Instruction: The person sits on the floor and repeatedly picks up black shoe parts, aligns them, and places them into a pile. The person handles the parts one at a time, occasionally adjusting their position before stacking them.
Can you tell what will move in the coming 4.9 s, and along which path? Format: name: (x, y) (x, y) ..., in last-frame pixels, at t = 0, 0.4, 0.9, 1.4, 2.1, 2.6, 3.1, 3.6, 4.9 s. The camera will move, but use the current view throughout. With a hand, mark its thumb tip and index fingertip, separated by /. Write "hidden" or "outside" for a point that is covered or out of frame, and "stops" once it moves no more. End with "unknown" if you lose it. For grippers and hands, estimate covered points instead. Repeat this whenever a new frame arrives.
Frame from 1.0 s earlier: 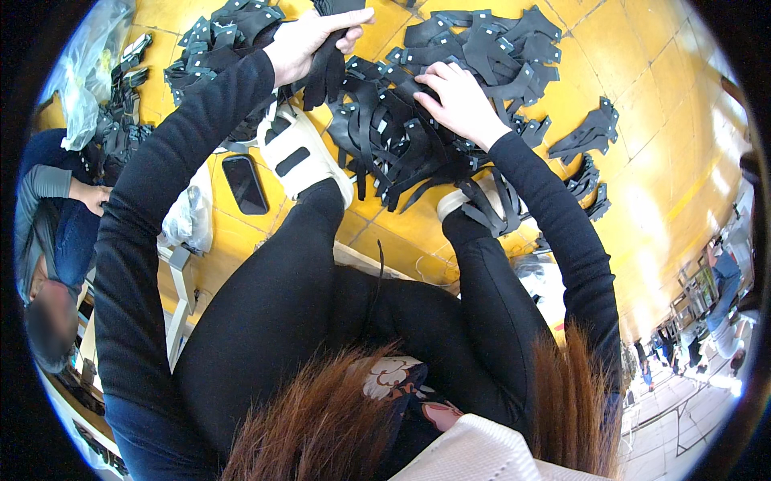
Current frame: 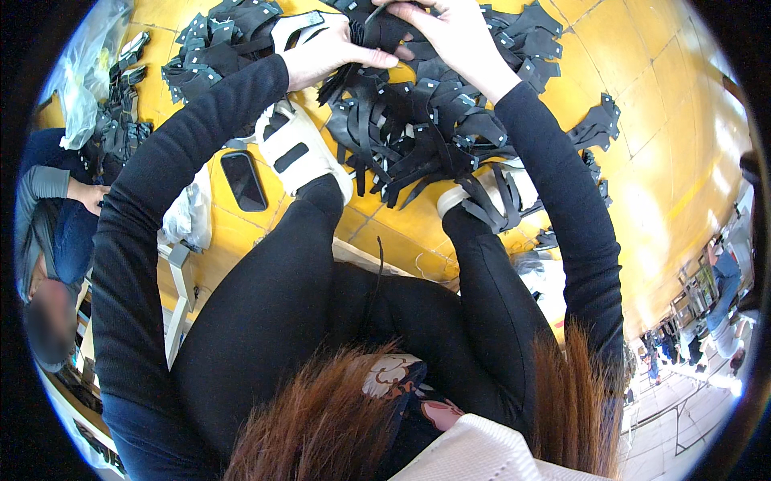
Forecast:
bunch of black shoe parts: (352, 36) (340, 33) (333, 38) (327, 39) (325, 45) (328, 45) (326, 49) (330, 51) (330, 56)
left hand: (392, 61)/(392, 55) (370, 35)/(370, 39) (370, 29)/(356, 45) (366, 32)/(342, 48) (364, 39)/(339, 53) (362, 41)/(335, 54) (358, 44)/(331, 59) (360, 49)/(349, 57) (360, 54)/(349, 61)
right hand: (399, 8)/outside (427, 86)/(423, 70) (413, 107)/(415, 92) (391, 112)/(363, 96) (448, 149)/(429, 135) (454, 114)/(446, 89) (472, 121)/(473, 112) (427, 147)/(427, 134) (435, 149)/(440, 133)

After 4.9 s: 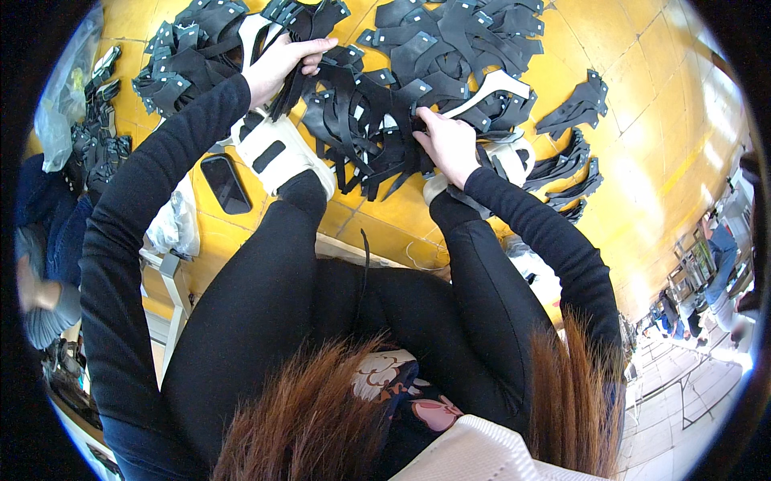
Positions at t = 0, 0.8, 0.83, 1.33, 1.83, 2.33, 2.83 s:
bunch of black shoe parts: (300, 49) (299, 53) (298, 54) (301, 52) (298, 53) (297, 54) (293, 64)
black shoe part: (424, 120) (453, 107) (453, 99) (453, 99) (453, 99) (453, 99) hidden
black shoe part: hidden hidden hidden (384, 100) (390, 108) (395, 117) (434, 82)
left hand: (331, 45)/(320, 53) (332, 50)/(305, 60) (331, 50)/(305, 60) (336, 48)/(312, 57) (333, 50)/(308, 56) (332, 50)/(310, 59) (325, 61)/(314, 69)
right hand: (417, 135)/(420, 119) (462, 95)/(465, 87) (462, 93)/(465, 84) (404, 123)/(401, 112) (411, 134)/(406, 127) (410, 147)/(405, 144) (461, 78)/(448, 79)

